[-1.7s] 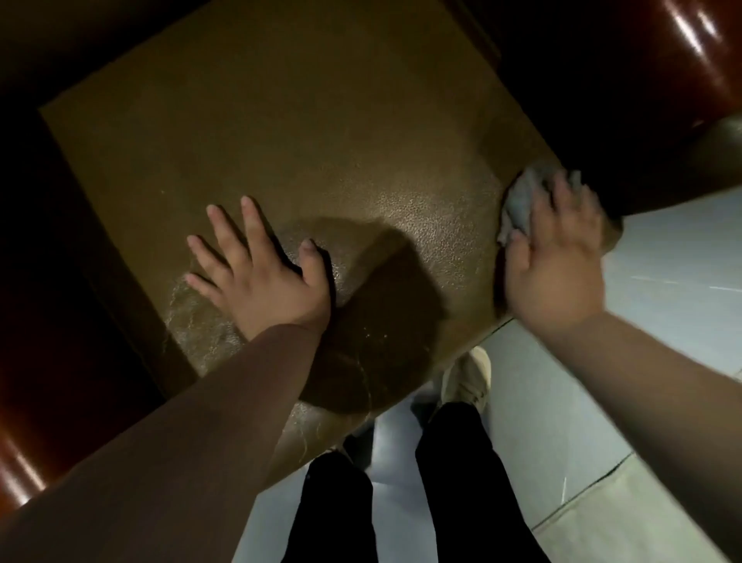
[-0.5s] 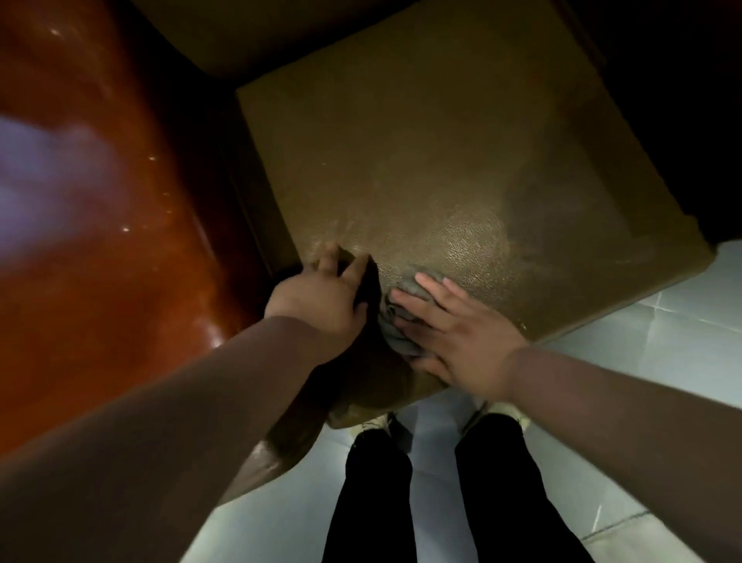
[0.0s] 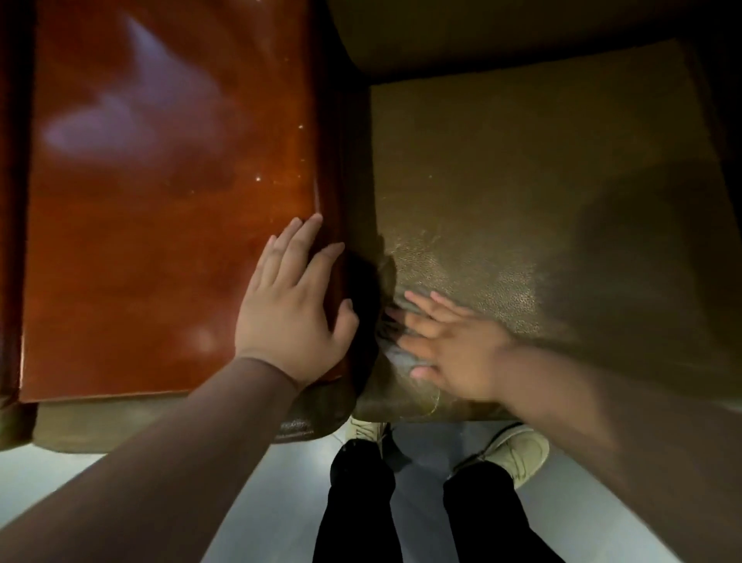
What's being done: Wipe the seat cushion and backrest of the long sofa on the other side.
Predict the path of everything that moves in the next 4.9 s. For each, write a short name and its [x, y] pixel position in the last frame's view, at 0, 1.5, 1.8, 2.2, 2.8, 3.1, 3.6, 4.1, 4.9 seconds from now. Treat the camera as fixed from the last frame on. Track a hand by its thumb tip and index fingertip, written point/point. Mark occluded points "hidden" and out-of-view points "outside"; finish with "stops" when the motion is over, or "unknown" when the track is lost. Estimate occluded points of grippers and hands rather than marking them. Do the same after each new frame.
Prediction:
gray cleaning cloth: [406, 327] [410, 370] [532, 314] [427, 302] [420, 403] hidden hidden hidden hidden
left hand: [349, 301]/[339, 243] [347, 302]/[344, 281] [343, 301]/[340, 280] [342, 300]/[339, 281] [276, 435]/[287, 403] unknown
right hand: [410, 363]/[393, 325] [380, 404]/[378, 364] [506, 318]/[542, 295] [430, 325]/[417, 289] [401, 413]/[429, 455] unknown

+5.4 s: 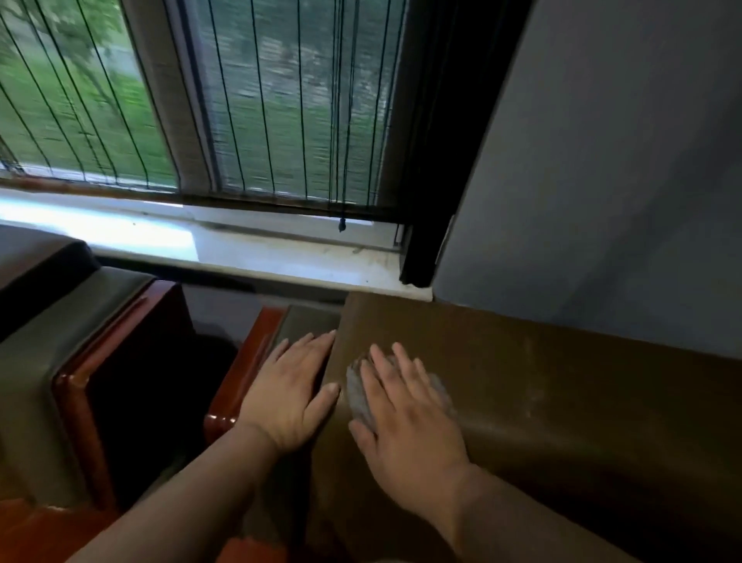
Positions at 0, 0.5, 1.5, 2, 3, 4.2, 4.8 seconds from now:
gray cleaning cloth: [388, 392] [359, 375] [362, 391] [384, 391] [475, 317] [460, 400] [633, 412]
left hand: [341, 375]/[334, 335] [330, 384]/[326, 338] [327, 376]/[325, 337] [327, 376]/[325, 330] [417, 354]/[400, 314] [417, 349]/[397, 316] [478, 366]/[456, 334]
right hand: [355, 418]/[364, 368] [341, 408]/[342, 361] [353, 422]/[341, 381] [382, 415]/[369, 373] [472, 319]/[472, 302] [450, 459]/[441, 415] [636, 436]/[614, 397]

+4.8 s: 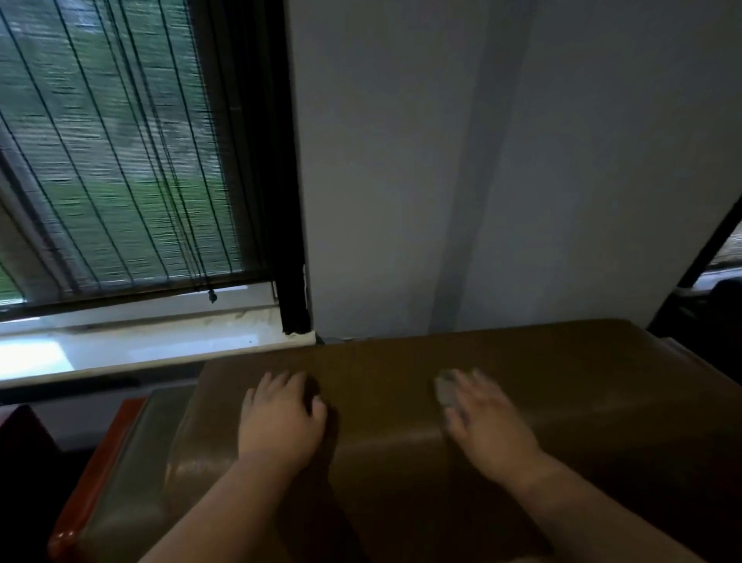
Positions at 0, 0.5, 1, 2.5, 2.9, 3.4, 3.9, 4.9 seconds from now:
gray cleaning cloth: [454, 389] [463, 347] [469, 334] [586, 395] [667, 380] [619, 375] [557, 370] [587, 326]
left hand: [322, 389]/[306, 365] [370, 395]/[354, 368] [365, 396]/[350, 372] [506, 387]/[481, 367] [502, 385]/[478, 365] [503, 388]/[479, 366] [504, 389]/[480, 367] [500, 394]/[474, 367]
right hand: [451, 408]/[447, 380] [453, 351]/[458, 332] [461, 335]/[463, 321] [560, 398]/[553, 376] [645, 376]/[647, 365] [608, 378]/[598, 365] [540, 381]/[522, 367] [585, 328]/[576, 317]

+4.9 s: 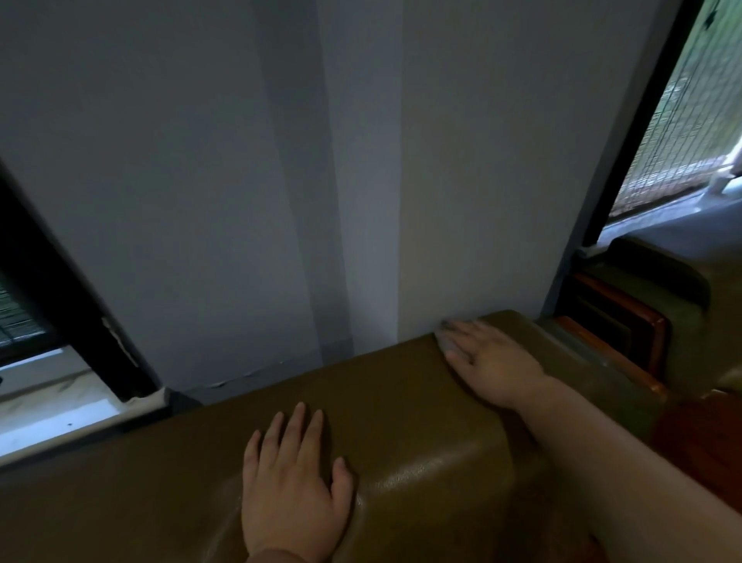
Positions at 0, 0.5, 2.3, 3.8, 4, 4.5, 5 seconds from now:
gray cleaning cloth: [454, 337] [493, 427] [601, 515] [550, 512] [529, 496] [497, 552] outside
left hand: [341, 464]/[319, 425] [338, 452]/[314, 418] [517, 449]/[514, 395] [512, 440]/[515, 397] [509, 438]/[513, 397] [432, 503]/[450, 446] [422, 502]/[436, 442]
right hand: [448, 344]/[447, 325] [471, 463]/[473, 420] [594, 514]/[594, 515] [513, 505]/[539, 497] [506, 504]/[531, 484] [484, 536]/[511, 542] outside

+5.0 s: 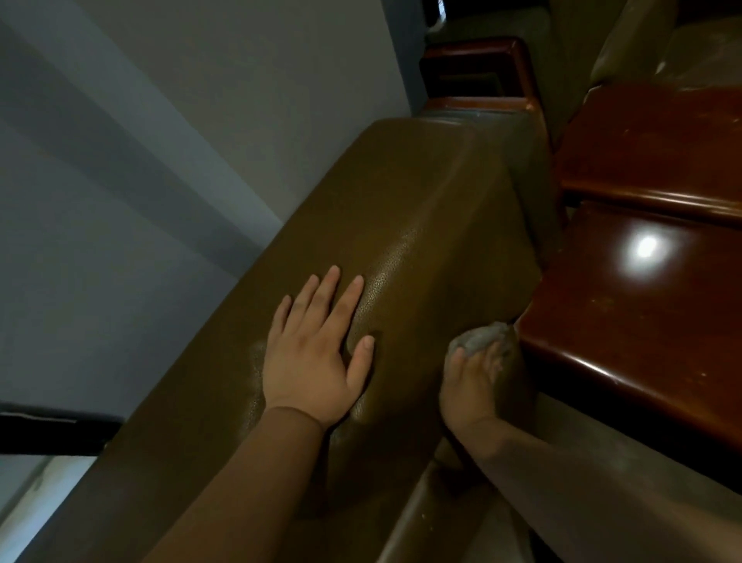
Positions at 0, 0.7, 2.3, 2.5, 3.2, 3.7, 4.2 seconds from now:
gray cleaning cloth: [482, 344] [411, 364] hidden [367, 431] [345, 494] [308, 544] outside
left hand: [366, 333]/[354, 281] [360, 328]/[352, 280] [275, 443]/[244, 383] [275, 440]/[245, 381] [273, 454]/[261, 391] outside/[172, 532] outside/[170, 538]
right hand: [460, 346]/[485, 348] [376, 387]/[410, 357] unknown

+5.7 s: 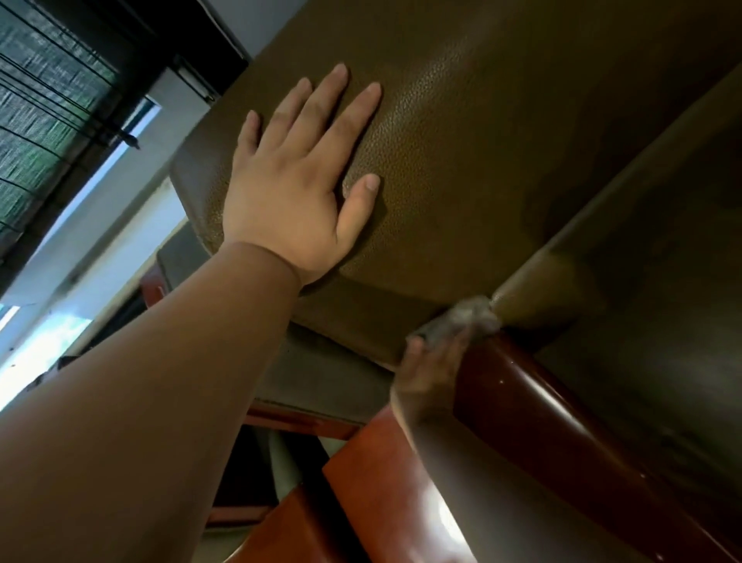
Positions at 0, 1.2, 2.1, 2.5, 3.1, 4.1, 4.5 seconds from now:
gray cleaning cloth: [457, 323] [594, 237] outside [716, 191] [741, 172] [673, 214] [639, 258]
left hand: [369, 170]/[361, 91] [574, 193]/[616, 120] [680, 174]/[707, 102] [672, 175]/[703, 103] [679, 169]/[708, 98] [567, 304]/[571, 249] [558, 311]/[567, 253]
right hand: [417, 326]/[457, 312] [560, 267]/[566, 237] [699, 157]/[719, 122] [695, 192]/[699, 186] [719, 160]/[719, 171] [639, 214]/[658, 203] [609, 260]/[639, 256]

